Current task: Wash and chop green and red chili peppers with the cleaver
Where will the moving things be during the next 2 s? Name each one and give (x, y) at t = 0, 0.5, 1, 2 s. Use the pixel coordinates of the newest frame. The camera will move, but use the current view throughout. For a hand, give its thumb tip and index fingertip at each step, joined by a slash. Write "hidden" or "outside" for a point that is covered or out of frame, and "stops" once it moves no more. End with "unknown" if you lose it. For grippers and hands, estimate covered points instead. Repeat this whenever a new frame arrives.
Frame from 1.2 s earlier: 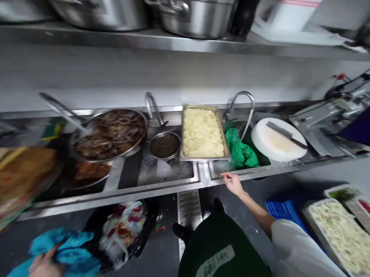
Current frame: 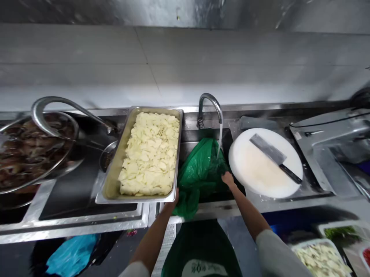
green plastic bag: (201, 174) (200, 173) (199, 167) (200, 184)
right hand: (219, 173)/(219, 172) (215, 168)/(216, 167) (211, 162)/(212, 170) (212, 164)/(213, 168)

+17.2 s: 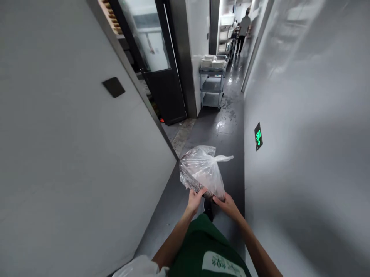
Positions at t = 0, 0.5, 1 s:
clear plastic bag of fish: (202, 173) (202, 108) (180, 93)
left hand: (206, 186)/(204, 183) (197, 113)/(200, 118) (179, 92)/(178, 95)
right hand: (213, 197)/(212, 193) (207, 116)/(205, 121) (184, 95)/(184, 98)

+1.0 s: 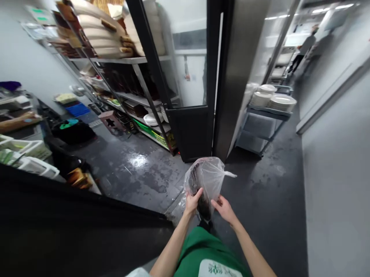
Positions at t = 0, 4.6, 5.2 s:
left hand: (202, 189)/(198, 184) (22, 94)/(24, 94) (23, 94)/(24, 96)
right hand: (211, 201)/(210, 196) (44, 89)/(45, 90) (11, 89)/(12, 90)

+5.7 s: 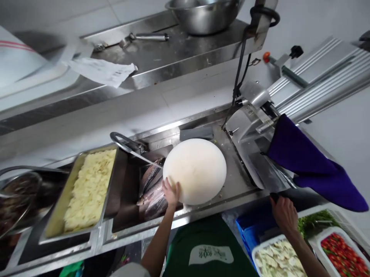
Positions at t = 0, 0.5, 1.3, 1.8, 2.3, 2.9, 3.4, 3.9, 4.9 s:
cleaver with black handle: (273, 189) (270, 171) (273, 181) (273, 181) (273, 181) (273, 181) (273, 181) hidden hidden
round white cutting board: (195, 171) (196, 170) (179, 179) (186, 166) (195, 153) (187, 143) (184, 147) (184, 142) (184, 142)
purple cloth: (309, 163) (309, 163) (309, 163) (309, 163) (309, 163) (309, 163) (309, 163) (270, 168) (202, 176)
left hand: (178, 181)/(166, 179) (171, 184)/(180, 183) (145, 179)/(144, 178) (192, 175)/(173, 156) (197, 161)/(191, 136) (174, 157)/(168, 132) (174, 166)/(158, 144) (222, 205)/(220, 184) (169, 187)/(177, 185)
right hand: (271, 198)/(279, 201) (264, 181)/(270, 179) (201, 186)/(207, 181) (199, 160)/(187, 159) (208, 153)/(208, 147) (209, 173)/(206, 174) unknown

